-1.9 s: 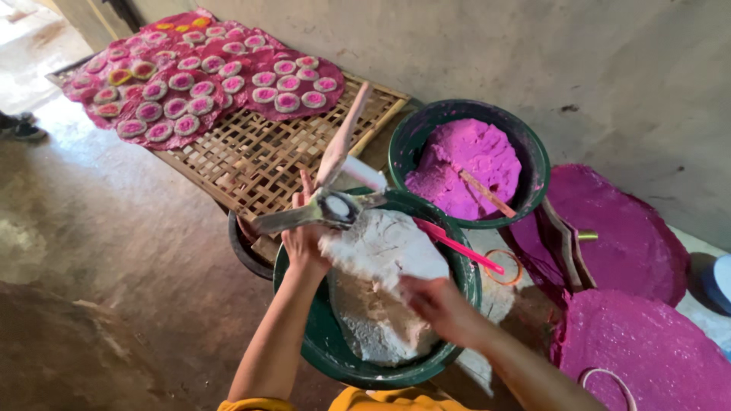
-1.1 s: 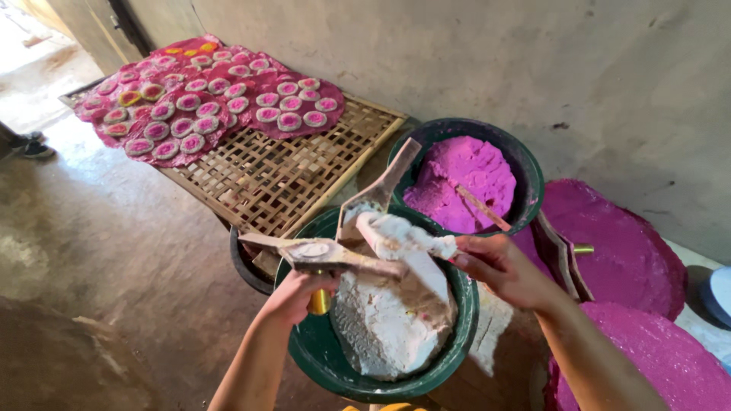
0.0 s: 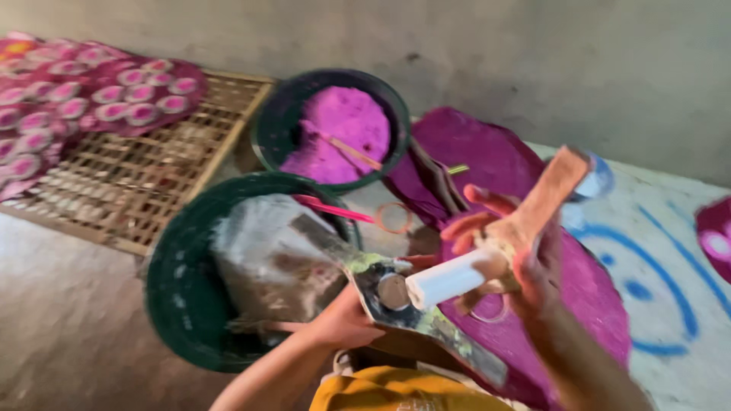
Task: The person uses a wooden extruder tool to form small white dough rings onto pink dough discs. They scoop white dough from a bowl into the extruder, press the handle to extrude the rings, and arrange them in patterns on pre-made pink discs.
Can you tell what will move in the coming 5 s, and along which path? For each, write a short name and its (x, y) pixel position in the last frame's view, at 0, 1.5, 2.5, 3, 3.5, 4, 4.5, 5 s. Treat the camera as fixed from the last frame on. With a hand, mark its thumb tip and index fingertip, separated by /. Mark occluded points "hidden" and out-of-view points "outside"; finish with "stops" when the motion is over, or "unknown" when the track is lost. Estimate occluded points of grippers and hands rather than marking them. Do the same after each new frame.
wooden dough extruder with brass barrel: (405, 291) (526, 264) (530, 273) (625, 266) (613, 255) (511, 225) (516, 223) (523, 229)
pale pink ring mold: (489, 304) (489, 304) (489, 304) (491, 291) (487, 240) (488, 247) stops
left hand: (408, 315)/(416, 282) (432, 213)/(443, 216) (445, 219)/(462, 220) (497, 314)/(493, 245) (502, 256)/(482, 192) (432, 171)/(450, 182) (446, 177)/(457, 182) (447, 184)/(465, 188)
right hand: (514, 262)/(485, 197) (568, 268)/(564, 314) (570, 287)/(581, 327) (715, 297)/(634, 309) (687, 287)/(615, 305) (546, 229)/(553, 271) (546, 228)/(569, 263) (555, 235)/(568, 265)

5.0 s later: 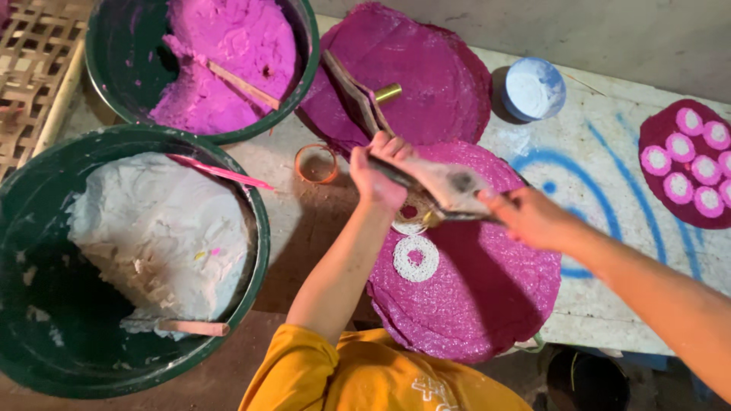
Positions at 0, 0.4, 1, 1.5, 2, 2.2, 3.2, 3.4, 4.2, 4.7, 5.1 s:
wooden dough extruder with brass barrel: (448, 191) (533, 176) (618, 238) (497, 196) (460, 174) (474, 171) (579, 195) (591, 233) (606, 250) (612, 253) (599, 275)
pale pink ring mold: (409, 213) (411, 211) (448, 179) (449, 189) (449, 198) (449, 198) (450, 189) (449, 193) (461, 191) (477, 189) (558, 283)
left hand: (361, 138)/(380, 144) (406, 231)/(411, 161) (444, 210)/(454, 141) (455, 117)/(472, 117) (399, 116)/(402, 134) (410, 119)/(415, 135) (457, 209)/(428, 150) (451, 212)/(426, 157) (458, 220)/(463, 189) (460, 210)/(450, 146) (517, 299)/(533, 229)
right hand: (481, 196)/(496, 225) (587, 205)/(535, 228) (666, 290)/(578, 280) (543, 204)/(525, 246) (494, 177)/(505, 210) (506, 175)/(518, 201) (616, 232)/(568, 253) (618, 275)/(561, 281) (630, 296)/(571, 296) (635, 301)/(575, 299) (607, 326)/(573, 315)

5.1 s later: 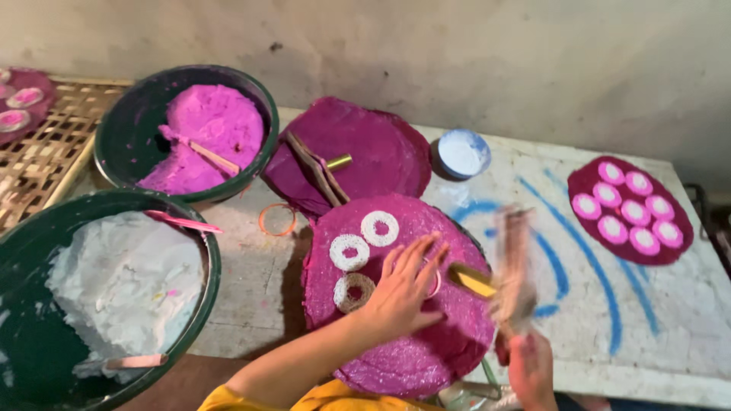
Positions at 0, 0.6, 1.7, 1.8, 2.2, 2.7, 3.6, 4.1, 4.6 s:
wooden dough extruder with brass barrel: (509, 290) hidden outside outside outside outside outside outside outside
wooden-handled dough knife: (128, 362) (128, 362) (111, 352) (110, 344) (55, 271) (127, 339) (34, 288) (37, 278) (51, 277)
left hand: (435, 315)/(436, 249) (311, 402)/(311, 407) outside outside outside outside outside outside outside
right hand: (517, 335)/(497, 332) outside/(374, 380) (119, 358)/(124, 348) (128, 343)/(121, 337) (75, 268)/(69, 265) (106, 335)/(115, 333) (26, 298)/(5, 278) (24, 286)/(8, 273) (31, 286)/(26, 266)

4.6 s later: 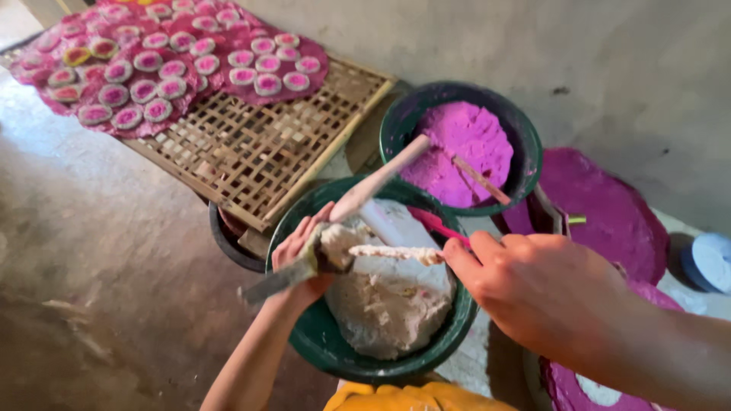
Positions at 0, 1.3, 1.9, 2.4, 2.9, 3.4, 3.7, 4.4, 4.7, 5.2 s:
wooden dough extruder with brass barrel: (329, 242) (336, 187) (541, 304) outside outside outside outside outside (729, 387) (691, 363)
wooden-handled dough knife: (405, 253) (378, 238) (333, 336) stops
pale pink ring mold: (669, 382) (669, 382) (669, 382) (669, 382) (669, 382) outside outside (587, 363) stops
bright pink disc: (617, 371) (617, 371) (617, 371) (617, 371) (617, 371) (617, 371) (617, 371) (625, 363) (687, 375) (687, 375)
left hand: (354, 254)/(342, 210) (338, 191)/(316, 161) (503, 348)/(526, 324) outside (690, 376)/(705, 340) outside outside (548, 318)/(539, 286) (638, 280)/(652, 268) (601, 273)/(617, 273)
right hand: (472, 277)/(459, 255) (401, 267)/(398, 247) (678, 294)/(613, 224) outside outside outside outside outside outside outside

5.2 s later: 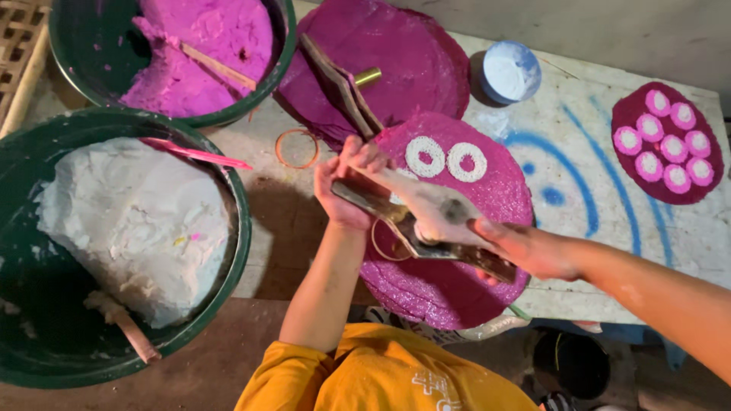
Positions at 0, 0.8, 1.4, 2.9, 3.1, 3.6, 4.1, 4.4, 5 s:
wooden dough extruder with brass barrel: (432, 221) (413, 212) (497, 222) (518, 249) (479, 233) (456, 219) (443, 203) (479, 219) (584, 254)
pale pink ring mold: (392, 239) (392, 239) (390, 240) (444, 230) (439, 234) (439, 234) (439, 234) (439, 234) (446, 231)
left hand: (331, 161)/(348, 155) (319, 146)/(338, 150) (399, 251)/(380, 195) (439, 214)/(448, 174) (385, 139)/(431, 149) (369, 149)/(391, 163) (365, 134)/(382, 150) (396, 156)/(432, 163) (442, 258)/(440, 190)
right hand: (481, 222)/(474, 268) (448, 226)/(451, 256) (566, 253)/(516, 278) (584, 285)/(523, 301) (526, 238)/(505, 279) (490, 224)/(498, 261) (474, 214)/(476, 240) (523, 226)/(528, 259) (633, 305)/(561, 297)

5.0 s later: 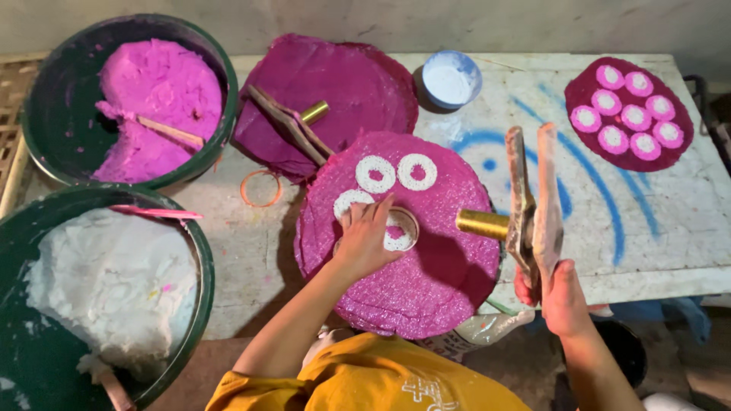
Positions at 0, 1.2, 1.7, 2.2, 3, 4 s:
wooden dough extruder with brass barrel: (529, 228) (575, 274) (570, 270) (536, 267) (221, 391) outside
wooden-handled dough knife: (108, 384) (108, 384) (108, 384) (108, 384) (108, 384) (66, 371)
pale pink ring mold: (396, 229) (444, 217) (447, 220) (431, 218) (431, 218) hidden
left hand: (404, 257)/(389, 193) (412, 242)/(409, 241) (411, 238)/(424, 223) (431, 250)/(436, 214) (183, 402)/(203, 381) outside
right hand: (577, 266)/(520, 273) (618, 326)/(558, 314) (614, 323)/(550, 311) (571, 315)/(529, 309) unknown

